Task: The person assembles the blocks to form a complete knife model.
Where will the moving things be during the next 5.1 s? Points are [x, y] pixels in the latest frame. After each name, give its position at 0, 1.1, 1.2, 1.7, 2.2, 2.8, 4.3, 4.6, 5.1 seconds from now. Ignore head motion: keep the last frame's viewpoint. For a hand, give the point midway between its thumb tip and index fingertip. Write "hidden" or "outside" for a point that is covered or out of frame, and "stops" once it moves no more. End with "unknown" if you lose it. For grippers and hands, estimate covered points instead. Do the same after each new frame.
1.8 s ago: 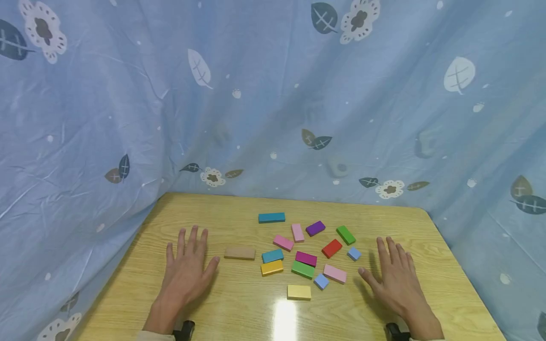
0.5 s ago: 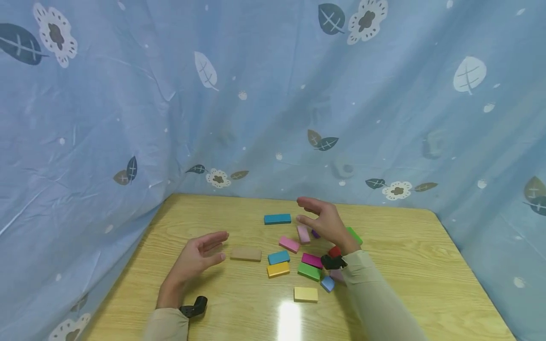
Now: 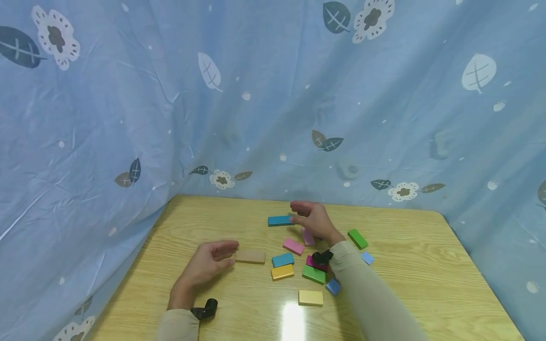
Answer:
long natural wood block: [250, 257] [249, 255] [248, 255] [246, 256] [213, 245] [227, 248] [254, 259] stops
long teal-blue block: [281, 221] [280, 224] [280, 224] [282, 226] [253, 244] [263, 259] [284, 262] stops
left hand: [236, 254] [241, 256] [241, 256] [237, 254] [204, 247] [218, 250] [246, 260] stops
right hand: [292, 212] [289, 222] [288, 224] [290, 225] [264, 243] [274, 260] [294, 263] stops

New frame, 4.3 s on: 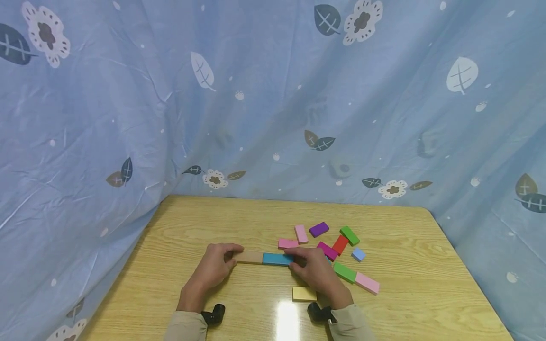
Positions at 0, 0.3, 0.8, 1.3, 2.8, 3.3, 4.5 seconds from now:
short teal-blue block: [276, 258] [276, 258] hidden hidden [332, 260] [322, 258] [305, 261]
green block: [345, 272] [345, 272] [345, 272] [346, 273] hidden hidden [357, 275]
light pink block: [368, 282] [368, 282] [368, 282] [368, 285] hidden hidden [386, 291]
magenta block: [328, 251] [328, 251] [328, 251] [328, 252] [339, 249] stops
right hand: [288, 261] [288, 261] [288, 261] [293, 260] [339, 261] [328, 259] [310, 263]

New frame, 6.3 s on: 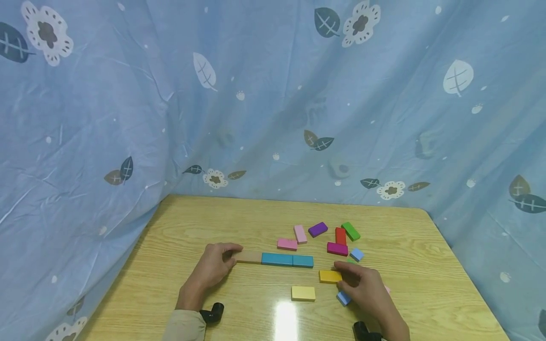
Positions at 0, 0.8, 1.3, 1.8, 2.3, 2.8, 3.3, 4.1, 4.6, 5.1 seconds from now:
orange block: [330, 277] [326, 261] stops
right hand: [337, 275] [333, 261] [331, 262] [328, 263] [344, 261] [362, 268] [362, 266] [351, 263] stops

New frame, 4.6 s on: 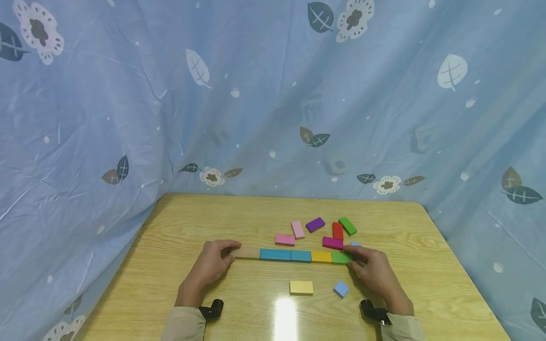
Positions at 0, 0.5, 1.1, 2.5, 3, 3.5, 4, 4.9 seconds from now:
light pink block: hidden hidden hidden [376, 280] [352, 269] [312, 271] stops
right hand: [348, 257] [349, 257] [354, 258] [383, 283] [359, 269] [319, 272] [314, 274] [311, 272]

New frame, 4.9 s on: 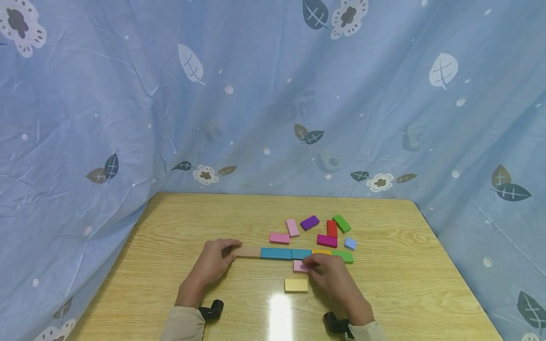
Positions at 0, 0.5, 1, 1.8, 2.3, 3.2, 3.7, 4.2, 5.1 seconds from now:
pale yellow block: [296, 285] [296, 285] [296, 285] [296, 285] [296, 285] [281, 266] stops
right hand: [306, 270] [306, 269] [310, 268] [327, 279] [306, 285] [286, 267] [286, 267] [287, 268] [355, 225]

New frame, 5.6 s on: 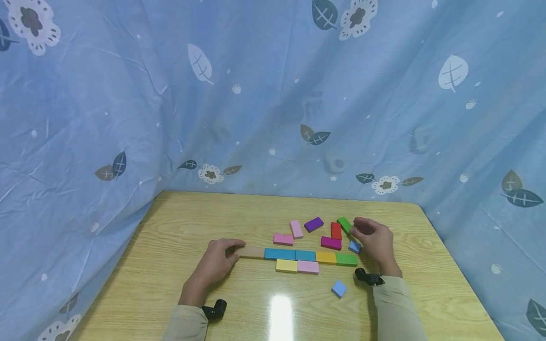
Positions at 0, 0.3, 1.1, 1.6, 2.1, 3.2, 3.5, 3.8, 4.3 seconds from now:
green block: [346, 225] [347, 226] [353, 229] [367, 245] [325, 268] [288, 286] [286, 280] stops
right hand: [356, 227] [354, 229] [362, 230] [377, 248] [334, 269] [290, 291] [288, 285] stops

